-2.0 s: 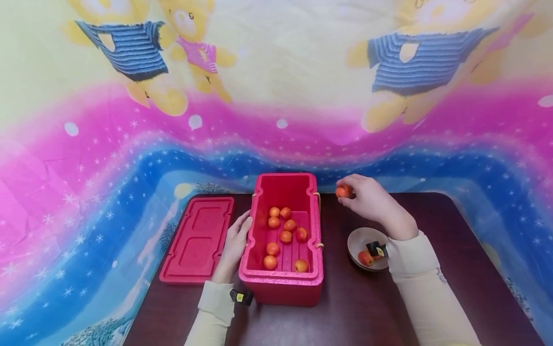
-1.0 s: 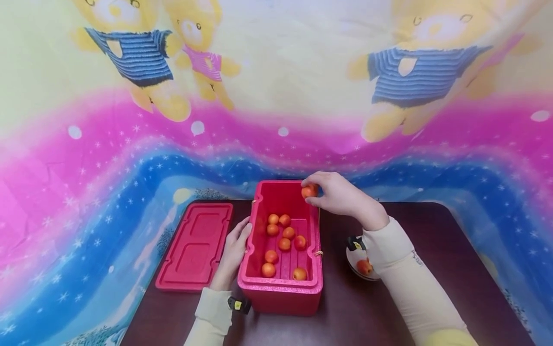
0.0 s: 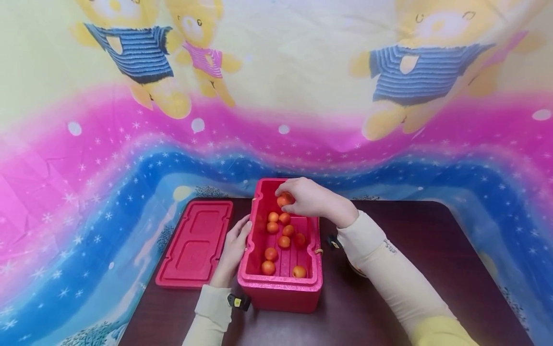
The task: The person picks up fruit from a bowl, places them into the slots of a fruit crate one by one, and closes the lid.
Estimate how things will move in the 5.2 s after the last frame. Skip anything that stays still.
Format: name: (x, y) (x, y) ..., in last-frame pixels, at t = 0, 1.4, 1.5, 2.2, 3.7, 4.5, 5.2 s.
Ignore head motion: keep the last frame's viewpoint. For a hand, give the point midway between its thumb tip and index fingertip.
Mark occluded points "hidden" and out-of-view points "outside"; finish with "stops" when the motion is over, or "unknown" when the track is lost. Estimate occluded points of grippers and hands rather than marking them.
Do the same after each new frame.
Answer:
small orange tangerine: (284, 201) (299, 251) stops
small orange tangerine: (374, 259) (374, 259) (374, 259) (374, 259) (365, 257) (366, 240) (367, 236)
right hand: (282, 205) (321, 201) (336, 201) (365, 232) (370, 260) (366, 243) (366, 239)

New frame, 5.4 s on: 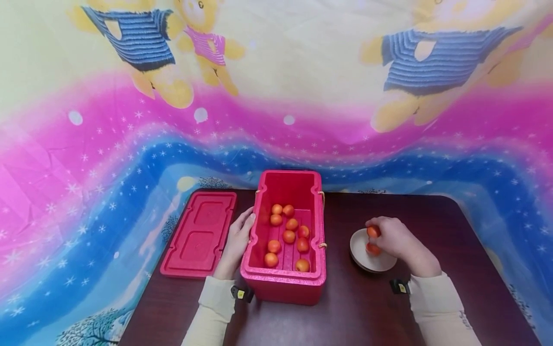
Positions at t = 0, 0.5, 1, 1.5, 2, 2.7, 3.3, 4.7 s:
small orange tangerine: (373, 232) (373, 231) (371, 228) (371, 226) (369, 224) (368, 218) (364, 206) (354, 192)
right hand: (371, 234) (372, 232) (369, 229) (369, 227) (367, 225) (367, 218) (362, 207) (351, 192)

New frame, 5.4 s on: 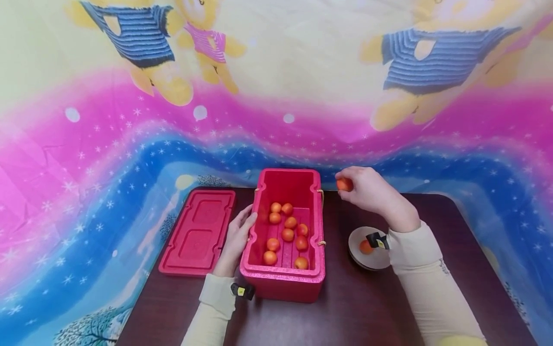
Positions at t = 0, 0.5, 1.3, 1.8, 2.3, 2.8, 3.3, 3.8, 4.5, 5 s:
small orange tangerine: (344, 185) (338, 181) (328, 179) (318, 180) (306, 183) (296, 184) (289, 187) (284, 192) (282, 217) (282, 217)
right hand: (340, 185) (335, 183) (324, 182) (315, 183) (302, 187) (293, 188) (286, 190) (281, 195) (302, 189) (352, 193)

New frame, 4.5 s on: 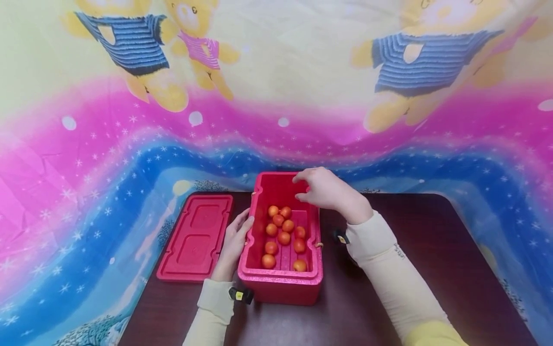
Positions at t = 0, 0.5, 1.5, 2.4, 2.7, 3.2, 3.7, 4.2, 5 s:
right hand: (297, 192) (347, 194) (367, 235) (364, 248) (362, 252) (360, 253) (359, 253) (359, 253) (361, 245)

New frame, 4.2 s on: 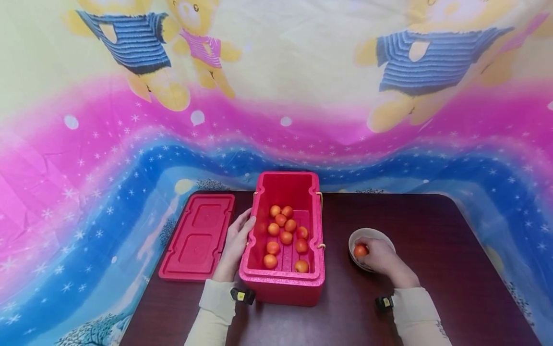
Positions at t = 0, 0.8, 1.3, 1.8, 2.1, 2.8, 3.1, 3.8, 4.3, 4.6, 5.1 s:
small orange tangerine: (360, 251) (365, 244) (368, 241) (369, 238) (369, 238) (369, 235) (368, 233) (364, 223) (358, 215) (352, 209) (344, 200)
right hand: (362, 254) (363, 245) (365, 242) (366, 240) (367, 239) (367, 235) (366, 234) (362, 224) (357, 216) (351, 210) (342, 201)

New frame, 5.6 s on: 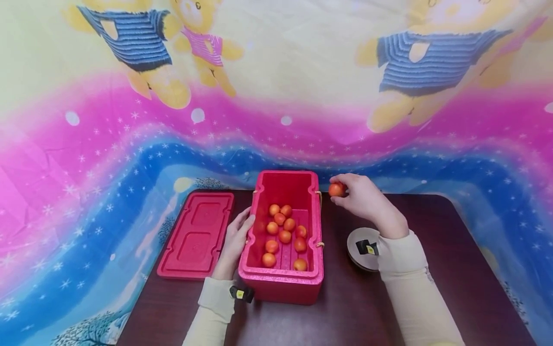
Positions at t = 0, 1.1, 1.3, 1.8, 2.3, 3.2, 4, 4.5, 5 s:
small orange tangerine: (337, 189) (316, 181) (312, 180) (304, 180) (300, 181) (289, 185) (293, 257) (293, 257) hidden
right hand: (334, 191) (313, 184) (310, 184) (301, 185) (296, 185) (286, 189) (286, 193) (291, 195) (297, 197)

